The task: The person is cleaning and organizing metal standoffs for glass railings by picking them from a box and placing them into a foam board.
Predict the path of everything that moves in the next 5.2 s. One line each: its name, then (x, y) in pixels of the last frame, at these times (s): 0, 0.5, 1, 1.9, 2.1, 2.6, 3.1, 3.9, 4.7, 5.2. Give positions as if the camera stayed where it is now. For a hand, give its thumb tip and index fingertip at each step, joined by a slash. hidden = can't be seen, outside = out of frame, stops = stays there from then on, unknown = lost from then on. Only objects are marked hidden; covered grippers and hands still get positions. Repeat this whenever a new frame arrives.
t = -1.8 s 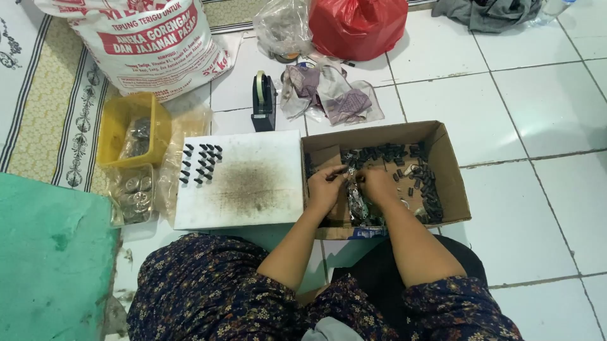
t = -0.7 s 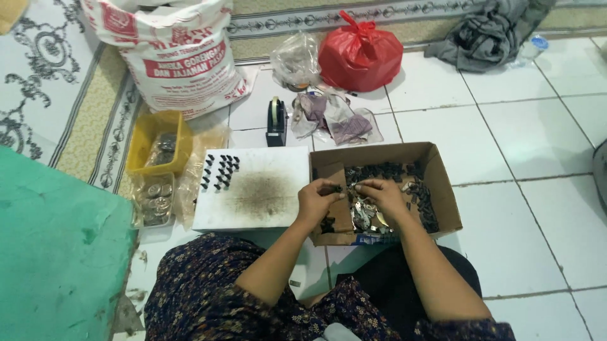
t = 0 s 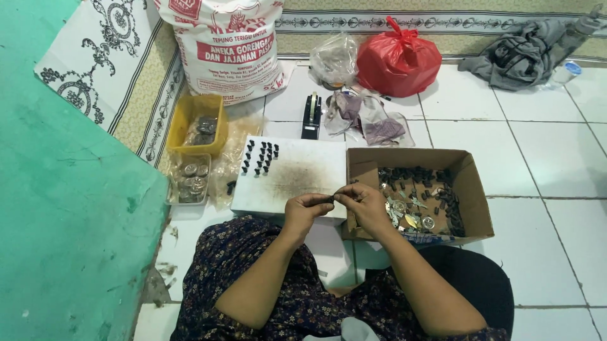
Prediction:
black metal standoff: (333, 197) (326, 197) (313, 186) (275, 157) stops
left hand: (336, 206)/(330, 196) (331, 203)/(326, 195) (319, 192)/(314, 183) (283, 178)/(278, 170) (282, 179)/(278, 171) (299, 181)/(297, 170) (391, 200)/(393, 195) (383, 186)/(381, 188) (390, 174)/(389, 170) (390, 171)/(384, 172)
right hand: (336, 196)/(337, 192) (330, 197)/(331, 193) (317, 188)/(318, 182) (280, 161)/(281, 156) (280, 161)/(279, 156) (311, 171)/(309, 164) (424, 203)/(425, 199) (401, 191)/(400, 186) (393, 180)/(394, 177) (389, 198)/(387, 196)

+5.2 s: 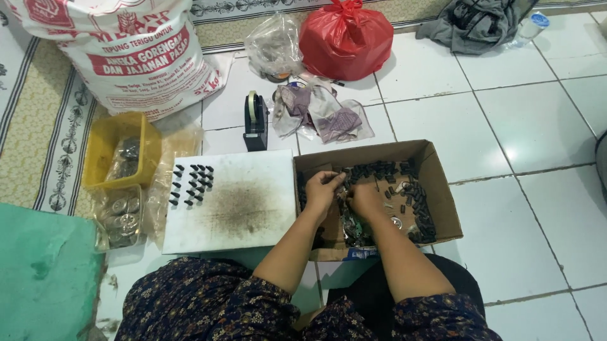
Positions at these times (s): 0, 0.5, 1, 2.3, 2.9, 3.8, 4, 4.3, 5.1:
black metal standoff: (340, 178) (340, 182) (346, 197) (285, 228) (280, 221) (277, 224) (270, 225) (246, 219) (210, 190)
left hand: (343, 175)/(339, 175) (346, 184)/(342, 175) (350, 198)/(346, 192) (290, 231)/(289, 221) (284, 224)/(284, 215) (279, 229)/(277, 219) (274, 228)/(272, 219) (246, 220)/(246, 211) (208, 221)/(203, 210)
right hand: (352, 200)/(350, 197) (360, 185)/(355, 182) (357, 213)/(359, 209) (310, 215)/(312, 204) (285, 217)/(291, 210) (280, 224)/(285, 216) (275, 226)/(280, 217) (247, 220)/(254, 206) (213, 193)/(213, 187)

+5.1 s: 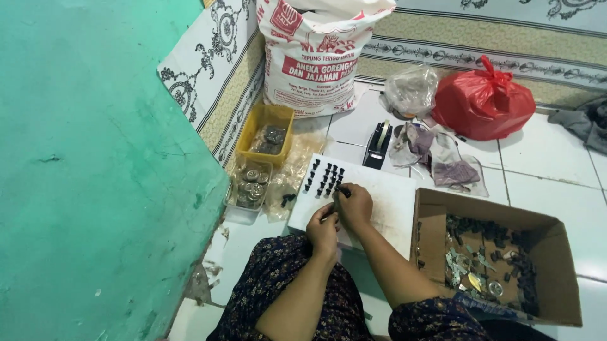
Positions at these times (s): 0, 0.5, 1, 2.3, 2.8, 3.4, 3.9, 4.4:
black metal standoff: hidden hidden hidden hidden (474, 236) (454, 221) (457, 228) (460, 231)
left hand: (338, 215)/(334, 205) (360, 218)/(358, 207) (465, 259)/(472, 255) (458, 244)/(465, 234) (483, 238)/(480, 227) (458, 220)/(448, 215) (464, 229)/(454, 223) (463, 233)/(455, 227)
right hand: (338, 195)/(338, 189) (374, 204)/(377, 194) (502, 271)/(501, 262) (470, 248)/(466, 242) (477, 238)/(478, 231) (452, 243)/(448, 234) (452, 244)/(449, 237) (471, 238)/(470, 232)

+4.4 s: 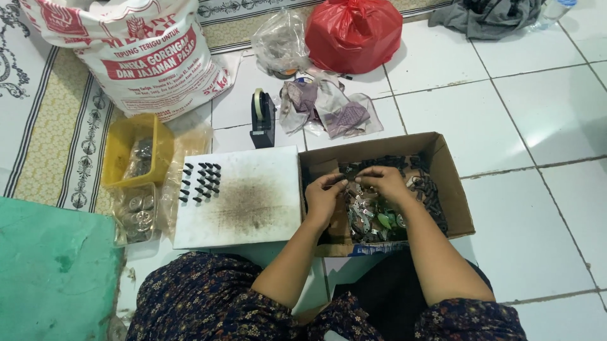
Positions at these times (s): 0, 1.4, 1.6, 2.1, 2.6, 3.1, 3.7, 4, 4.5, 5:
black metal standoff: (345, 179) (295, 231) (291, 241) (281, 242) (245, 220) (218, 197) stops
left hand: (346, 181)/(342, 176) (295, 235)/(297, 225) (292, 242)/(293, 232) (281, 243)/(282, 233) (246, 221)/(248, 212) (209, 213)/(208, 207) (214, 210)/(212, 204) (222, 210)/(218, 204) (337, 194)/(337, 186) (354, 202)/(356, 200)
right hand: (358, 181)/(358, 175) (295, 238)/(298, 228) (295, 247)/(294, 236) (283, 247)/(284, 237) (247, 225)/(251, 213) (224, 198)/(223, 192) (222, 194)/(222, 188) (254, 197)/(251, 188) (390, 201)/(393, 192) (387, 223)/(385, 217)

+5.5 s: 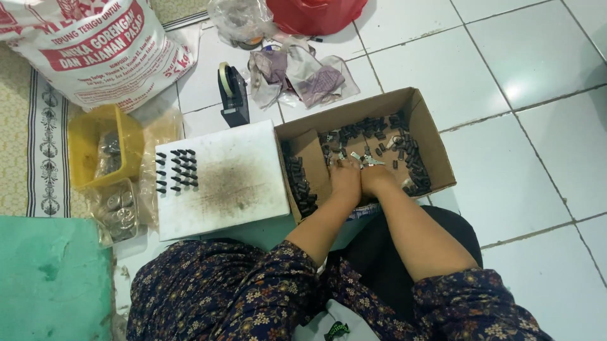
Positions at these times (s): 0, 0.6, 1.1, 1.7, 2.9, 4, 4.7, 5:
black metal standoff: hidden hidden (352, 158) (356, 157) (309, 180) (305, 205) (307, 209) (308, 215)
left hand: (351, 175)/(353, 161) (360, 184)/(362, 175) (353, 159)/(348, 151) (358, 159)/(354, 150) (310, 176)/(311, 175) (306, 203)/(306, 195) (312, 204)/(312, 194) (315, 207)/(314, 198)
right hand: (365, 185)/(366, 185) (376, 179)/(374, 177) (363, 164)/(367, 156) (359, 163)/(362, 153) (373, 174)/(374, 171) (342, 178)/(342, 169) (316, 204)/(316, 196) (315, 218)/(312, 209)

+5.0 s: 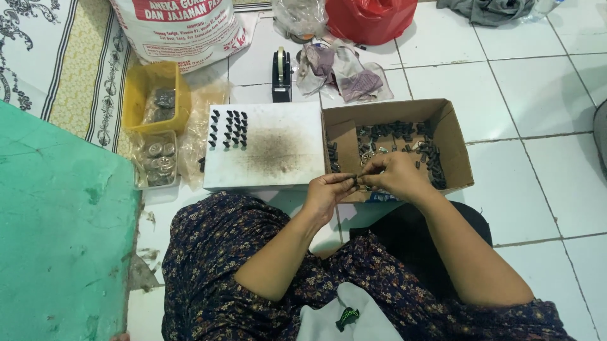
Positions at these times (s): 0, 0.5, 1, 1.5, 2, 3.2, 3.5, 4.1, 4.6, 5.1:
black metal standoff: (357, 180) (358, 181) (355, 183) (290, 154) (257, 117) (250, 117) stops
left hand: (355, 180)/(353, 174) (357, 181)/(354, 176) (352, 183)/(350, 180) (292, 155)/(291, 152) (258, 142)/(260, 143) (351, 155)/(347, 146) (386, 159)/(385, 152) (386, 161)/(387, 157) (386, 158)/(389, 152) (383, 161)/(381, 153)
right hand: (362, 184)/(359, 176) (364, 187)/(363, 176) (359, 189)/(358, 180) (294, 159)/(294, 150) (261, 120)/(260, 114) (419, 154)/(423, 146) (420, 165)/(421, 160) (401, 165)/(406, 163) (405, 155)/(402, 146) (391, 164)/(392, 161)

